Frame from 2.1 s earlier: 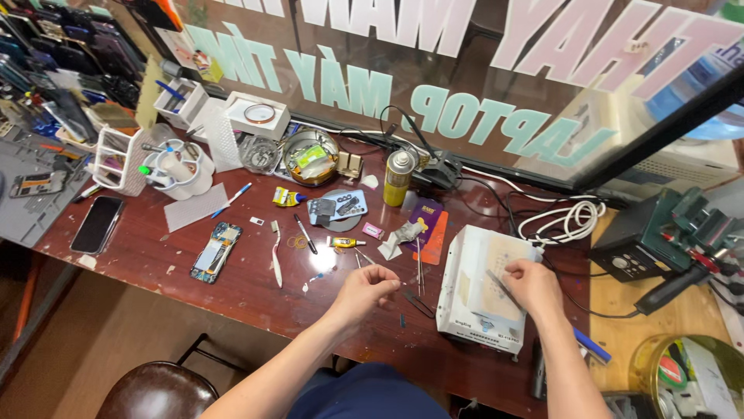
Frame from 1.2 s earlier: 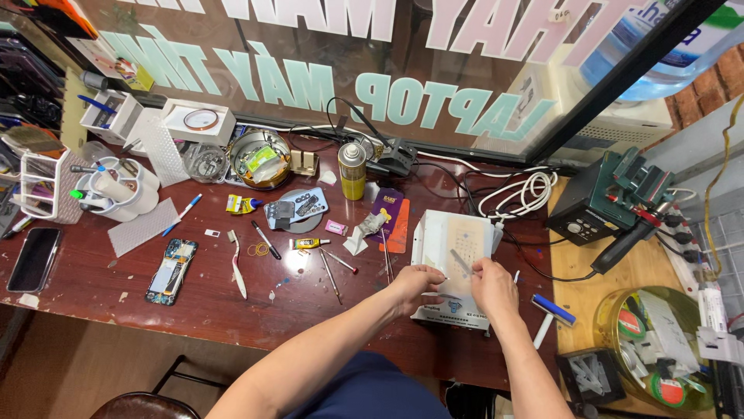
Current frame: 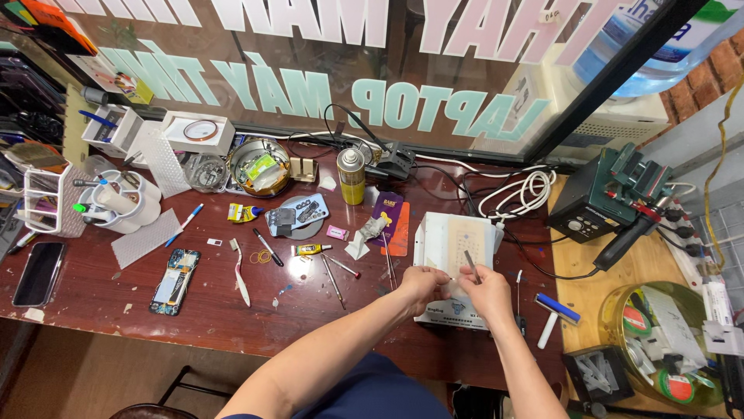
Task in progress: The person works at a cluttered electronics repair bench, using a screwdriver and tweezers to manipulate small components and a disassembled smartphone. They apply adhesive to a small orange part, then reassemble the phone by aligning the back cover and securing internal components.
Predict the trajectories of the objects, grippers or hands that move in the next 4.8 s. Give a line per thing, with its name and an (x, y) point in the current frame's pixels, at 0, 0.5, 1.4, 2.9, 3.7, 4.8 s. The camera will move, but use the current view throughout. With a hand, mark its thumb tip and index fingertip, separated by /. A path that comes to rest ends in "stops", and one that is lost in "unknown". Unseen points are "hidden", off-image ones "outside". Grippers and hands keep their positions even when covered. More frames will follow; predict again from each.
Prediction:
disassembled smartphone: (174, 280) (174, 280) (174, 280) (289, 228) (455, 262) (465, 266)
thin strip in clear plastic sleeve: (472, 267) (429, 255) (279, 273) hidden (315, 289) (315, 289)
left hand: (445, 276)/(445, 277) (399, 273)/(398, 275) (276, 272)/(278, 274) (277, 249)/(265, 208) (434, 268)/(435, 263) (443, 272)/(436, 267)
right hand: (460, 280)/(462, 271) (415, 270)/(415, 263) (282, 264)/(279, 263) (290, 244)/(287, 245) (492, 248)/(484, 247) (494, 256)/(490, 253)

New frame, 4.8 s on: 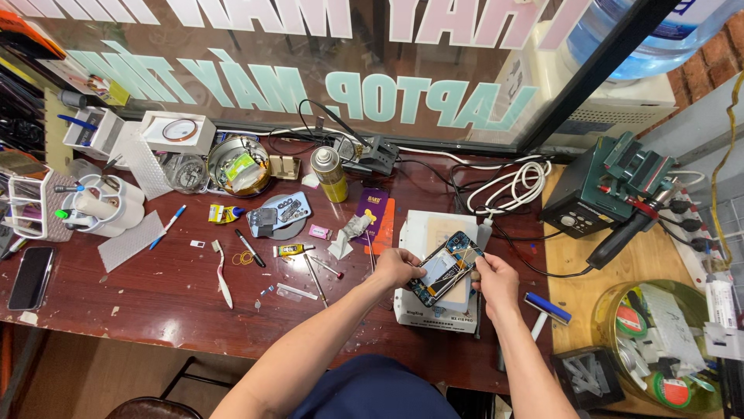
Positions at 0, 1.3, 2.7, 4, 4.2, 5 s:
disassembled smartphone: (446, 268) (435, 269) (450, 263) (455, 255) stops
black tweezers: (374, 299) (374, 299) (480, 267) (469, 255) (469, 256) hidden
left hand: (423, 274)/(417, 269) (359, 301)/(360, 295) (448, 281)/(438, 247) (450, 291)/(455, 262) stops
right hand: (478, 257)/(474, 254) (436, 277)/(445, 261) (477, 275)/(484, 257) (477, 265)/(478, 248) (475, 266)/(476, 249) (467, 260)/(467, 245)

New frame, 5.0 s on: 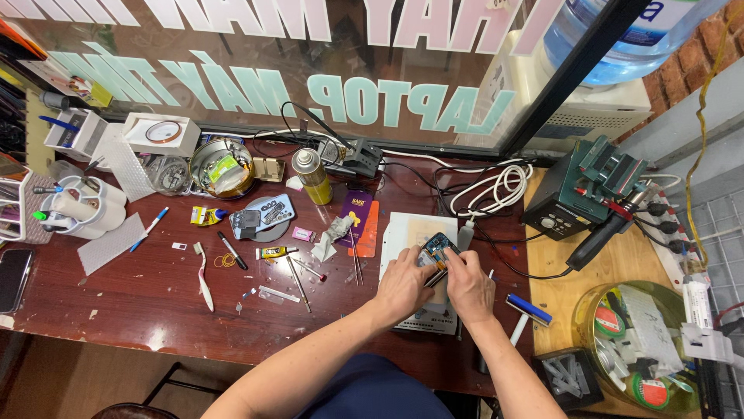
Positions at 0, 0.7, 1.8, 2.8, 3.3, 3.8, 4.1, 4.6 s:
black tweezers: hidden hidden (465, 227) (455, 229) (464, 231) (354, 255) (340, 286) (346, 292)
yellow rubber band: hidden hidden hidden hidden (327, 330) (295, 304) stops
left hand: (428, 295)/(435, 267) (426, 300)/(412, 262) (404, 286)/(403, 289) (390, 299)/(387, 302) (339, 304)/(338, 305) (288, 287)/(289, 284) (243, 248)/(242, 225) (245, 241)/(253, 207)
right hand: (446, 264)/(447, 250) (452, 267)/(455, 251) (454, 233)/(453, 228) (445, 233)/(448, 223) (452, 236)/(452, 230) (345, 259)/(354, 247) (334, 292)/(346, 282) (379, 258)/(391, 248)

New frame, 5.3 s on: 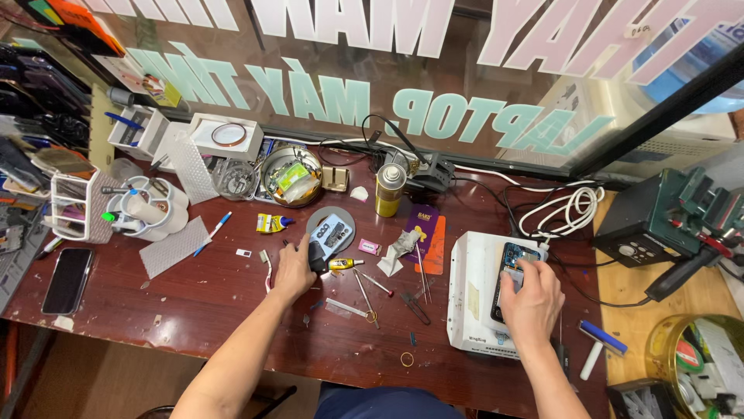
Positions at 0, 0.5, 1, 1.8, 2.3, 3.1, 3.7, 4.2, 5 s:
light blue phone back cover: (330, 235) (395, 256) (404, 254) (410, 263) (425, 265) (433, 264) (471, 266) stops
black motherboard cover plate: (316, 256) (375, 269) (387, 268) (388, 272) (386, 268) (385, 270) (395, 275) (446, 269) (510, 260)
red-capped precision screwdriver: (378, 284) (378, 284) (385, 289) (456, 291) (552, 291) (565, 280) (563, 273) (543, 252) (555, 250)
left hand: (309, 274)/(307, 233) (364, 288)/(372, 249) (371, 286)/(380, 250) (387, 283)/(380, 267) (385, 279)/(380, 260) (381, 278)/(379, 261) (389, 272)/(389, 260) (443, 261)/(449, 252) (488, 251)/(491, 240)
right hand: (503, 276)/(519, 261) (431, 293)/(430, 285) (389, 298)/(392, 291) (460, 296)/(457, 291) (582, 278)/(565, 279) (547, 276)/(545, 274) (544, 270)/(544, 271) (519, 262)/(538, 258) (535, 253)/(533, 249)

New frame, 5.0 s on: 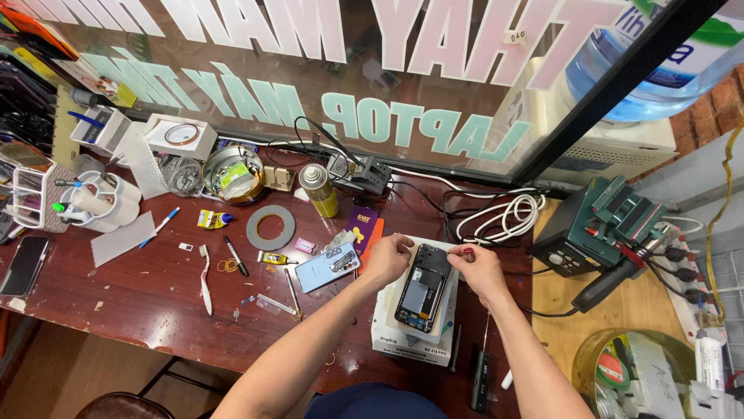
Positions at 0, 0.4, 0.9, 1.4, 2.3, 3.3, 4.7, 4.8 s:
left hand: (404, 254)/(410, 244) (410, 254)/(417, 242) (415, 260)/(420, 247) (411, 257)/(418, 247) (415, 255)/(422, 242) (426, 277)/(409, 261) (420, 275)/(408, 259) (409, 255)/(409, 246)

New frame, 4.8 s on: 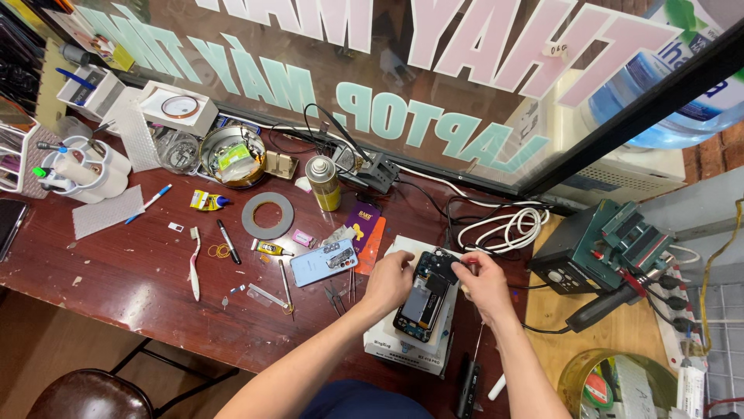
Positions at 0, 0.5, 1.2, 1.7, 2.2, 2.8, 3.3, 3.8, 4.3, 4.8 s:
black motherboard cover plate: (437, 271) (430, 297) (453, 270) (431, 272) (431, 272) (431, 272) (432, 273) (436, 274) (440, 272) (437, 280)
red-capped precision screwdriver: (472, 268) (460, 284) (485, 266) (464, 266) (456, 265) (456, 263) (455, 264) (454, 265) (468, 264) (475, 271)
left hand: (412, 262)/(412, 252) (417, 282)/(416, 284) (415, 259)/(412, 256) (416, 263)/(417, 256) (415, 264)/(416, 258) (413, 265)/(416, 258) (412, 282)/(409, 274) (435, 318)/(415, 257) (438, 317)/(412, 253) (427, 270)/(433, 263)
right hand: (454, 266)/(458, 264) (443, 289)/(443, 284) (467, 265)/(469, 263) (446, 266)/(451, 263) (443, 265)/(453, 264) (442, 266)/(452, 261) (441, 266)/(453, 262) (436, 269)/(453, 262) (446, 269)/(454, 266) (448, 277)/(452, 274)

